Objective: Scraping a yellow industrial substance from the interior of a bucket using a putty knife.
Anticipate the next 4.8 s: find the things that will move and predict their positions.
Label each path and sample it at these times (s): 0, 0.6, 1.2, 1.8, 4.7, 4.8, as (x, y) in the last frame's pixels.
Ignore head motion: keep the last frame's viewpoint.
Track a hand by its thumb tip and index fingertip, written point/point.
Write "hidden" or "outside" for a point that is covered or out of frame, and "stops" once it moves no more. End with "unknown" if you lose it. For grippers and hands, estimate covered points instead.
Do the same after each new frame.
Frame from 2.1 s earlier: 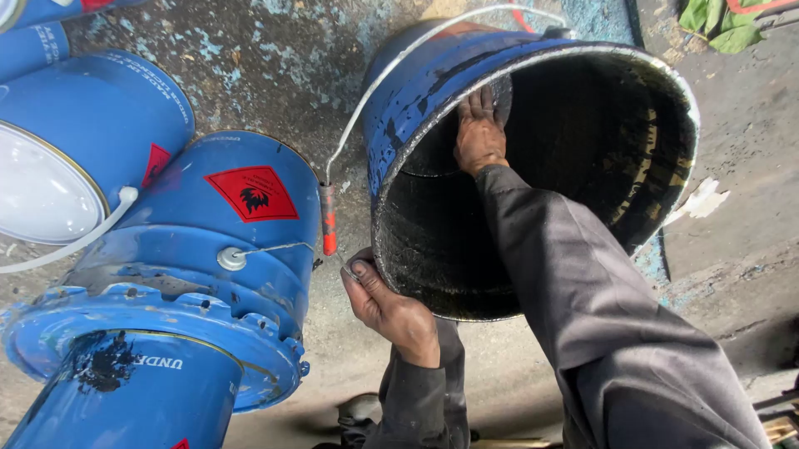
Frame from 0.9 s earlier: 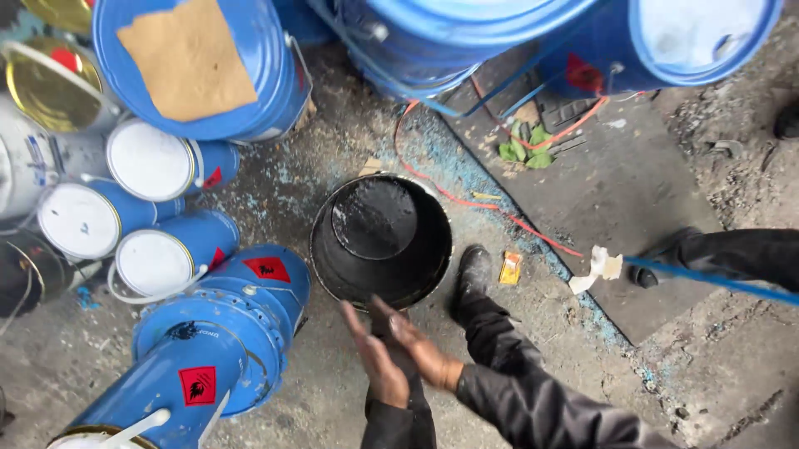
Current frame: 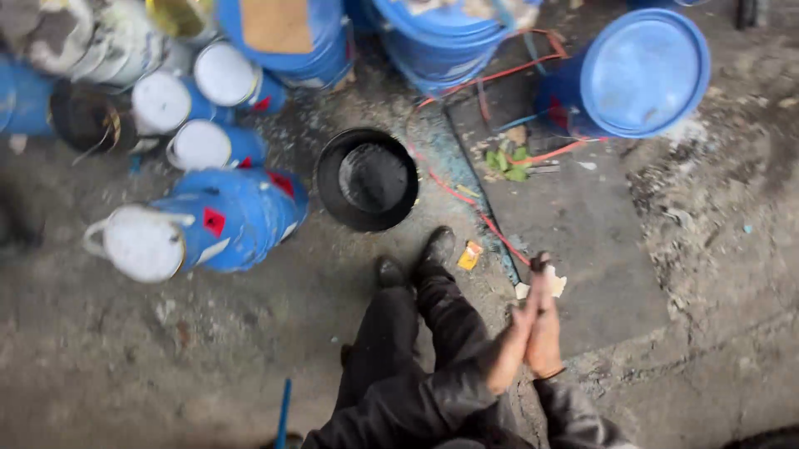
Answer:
left hand: (570, 334)/(571, 294) (310, 238)/(327, 201) (247, 195)/(286, 176) (161, 219)/(147, 201) (160, 291)/(166, 288) (163, 277)/(168, 274)
right hand: (551, 354)/(522, 285) (297, 242)/(320, 195) (192, 226)/(211, 175) (119, 189)/(127, 198) (349, 247)/(347, 251) (351, 235)/(347, 237)

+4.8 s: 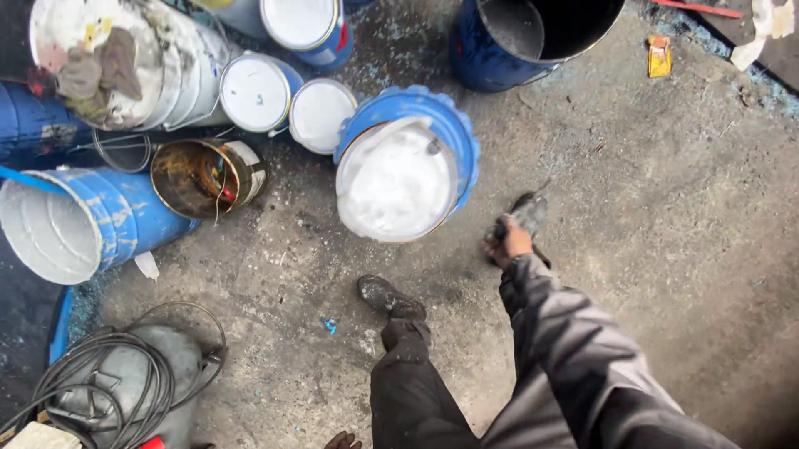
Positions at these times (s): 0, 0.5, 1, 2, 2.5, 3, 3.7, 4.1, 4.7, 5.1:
open blue bucket with black interior: (531, 35) (531, 35) (531, 35) (479, 25) (478, 27) (479, 29) (480, 29) (480, 29) (478, 25) (485, 24)
black-handled screwdriver: (509, 220) (587, 173) (630, 35) (462, 56) (456, 58) (460, 55) (467, 56) (474, 55) (453, 58) (436, 77)
left hand: (341, 428)/(342, 419) (491, 330)/(488, 317) (480, 116)/(458, 111) (419, 32)/(407, 28) stops
right hand: (504, 215)/(500, 221) (592, 179)/(583, 187) (645, 54)/(634, 59) (462, 72)/(469, 52) (456, 70)/(463, 59) (459, 62)/(464, 64) (470, 65)/(472, 60) (476, 63)/(485, 63) (456, 64)/(458, 61) (433, 80)/(442, 86)

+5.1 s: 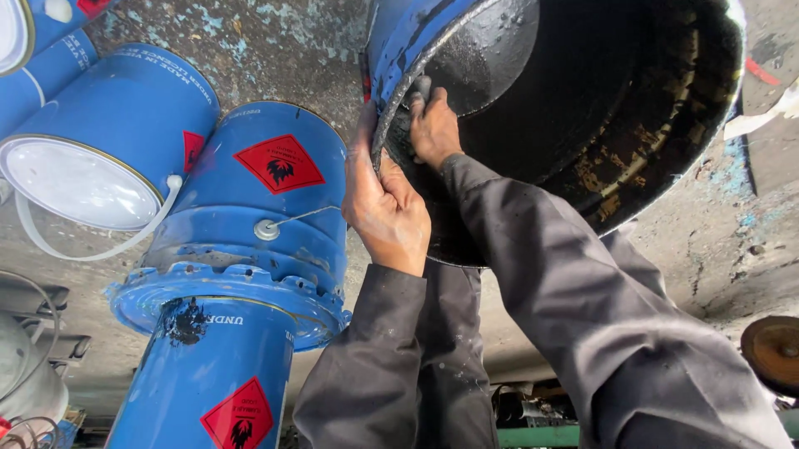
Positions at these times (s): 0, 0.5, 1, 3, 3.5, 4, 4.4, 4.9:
open blue bucket with black interior: (549, 112) (546, 108) (530, 138) (739, 197) (723, 201) (723, 187) (752, 179) (742, 189)
black-handled screwdriver: (423, 85) (431, 83) (500, 147) (620, 89) (607, 77) hidden hidden hidden
left hand: (385, 150)/(367, 110) (377, 154)/(361, 105) (391, 193)/(367, 139) outside outside outside outside outside
right hand: (414, 94)/(429, 102) (424, 89)/(437, 86) (513, 191)/(532, 160) (615, 116)/(640, 102) (569, 119)/(602, 91) (560, 93)/(569, 72) (555, 82)/(571, 60) (568, 78)/(573, 64)

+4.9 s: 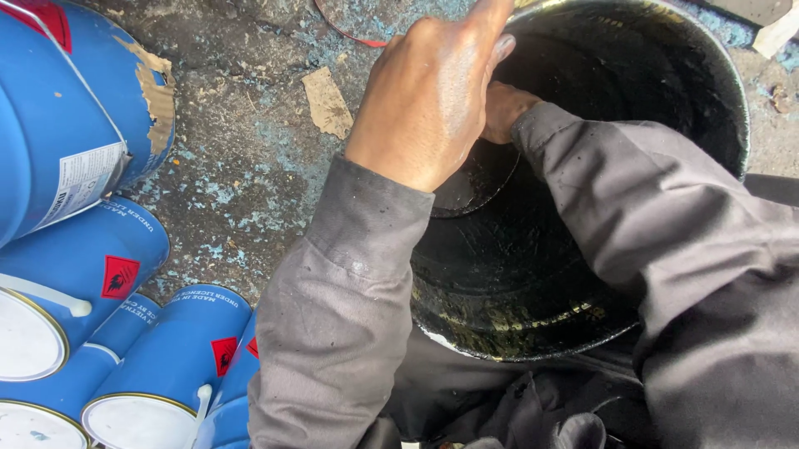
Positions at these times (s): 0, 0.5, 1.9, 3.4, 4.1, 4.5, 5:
open blue bucket with black interior: (572, 178) (577, 177) (569, 183) (561, 162) (554, 171) (567, 171) (546, 155)
left hand: (507, 41)/outside (515, 43)/outside (520, 63)/(518, 21) (508, 36)/(507, 2) (500, 32)/(486, 29) (504, 37)/(498, 18) (496, 13)/outside
right hand: (474, 117)/(477, 101) (493, 104)/(513, 110) (484, 99)/(488, 96) (446, 152)/(445, 143) (430, 144)/(427, 132) (412, 158)/(408, 145) (439, 163)/(434, 154)

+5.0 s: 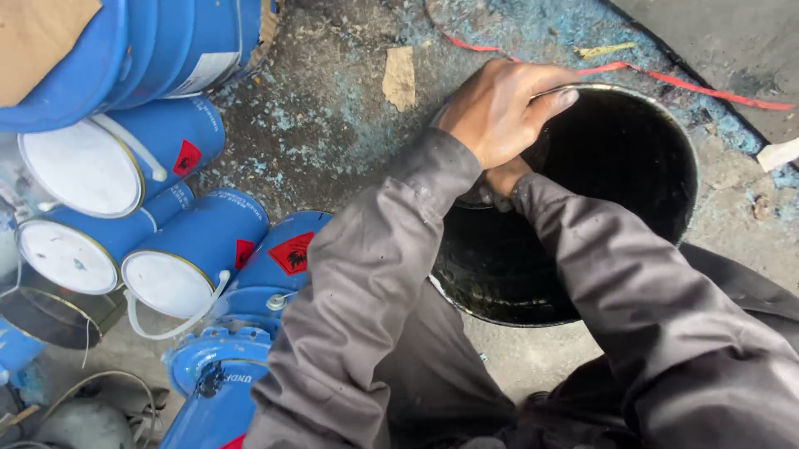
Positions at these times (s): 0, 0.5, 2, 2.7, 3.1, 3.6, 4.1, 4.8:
open blue bucket with black interior: (562, 202) hidden hidden hidden hidden (421, 185) (421, 185) hidden
black-handled screwdriver: hidden (491, 171) outside outside outside outside outside hidden
yellow-stained putty knife: hidden hidden outside outside outside hidden hidden (446, 133)
right hand: (476, 177)/(473, 169) (491, 192)/(500, 170) outside/(57, 443) (192, 293)/(186, 274) (170, 295)/(184, 280) outside outside (466, 164)/(460, 161)

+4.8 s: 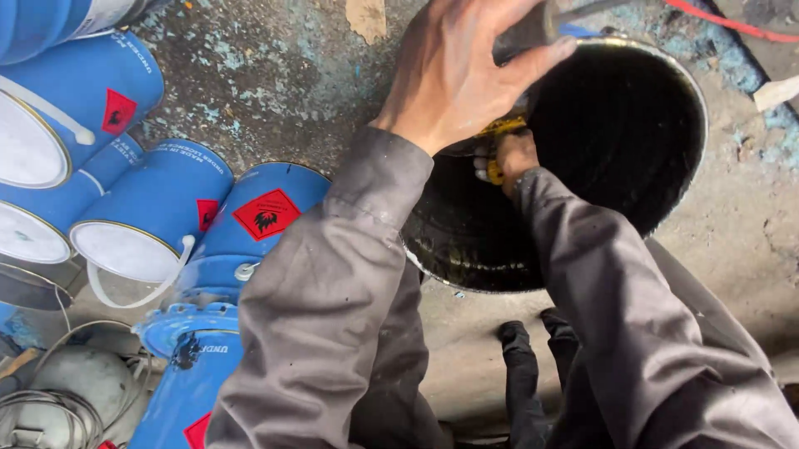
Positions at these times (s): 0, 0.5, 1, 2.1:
black-handled screwdriver: hidden hidden (533, 48) (542, 66)
yellow-stained putty knife: (499, 130) (477, 140) (465, 166) (466, 163)
right hand: (495, 138)/(486, 134) (497, 135)/(495, 145) (476, 151)/(474, 170) (482, 141)/(488, 164)

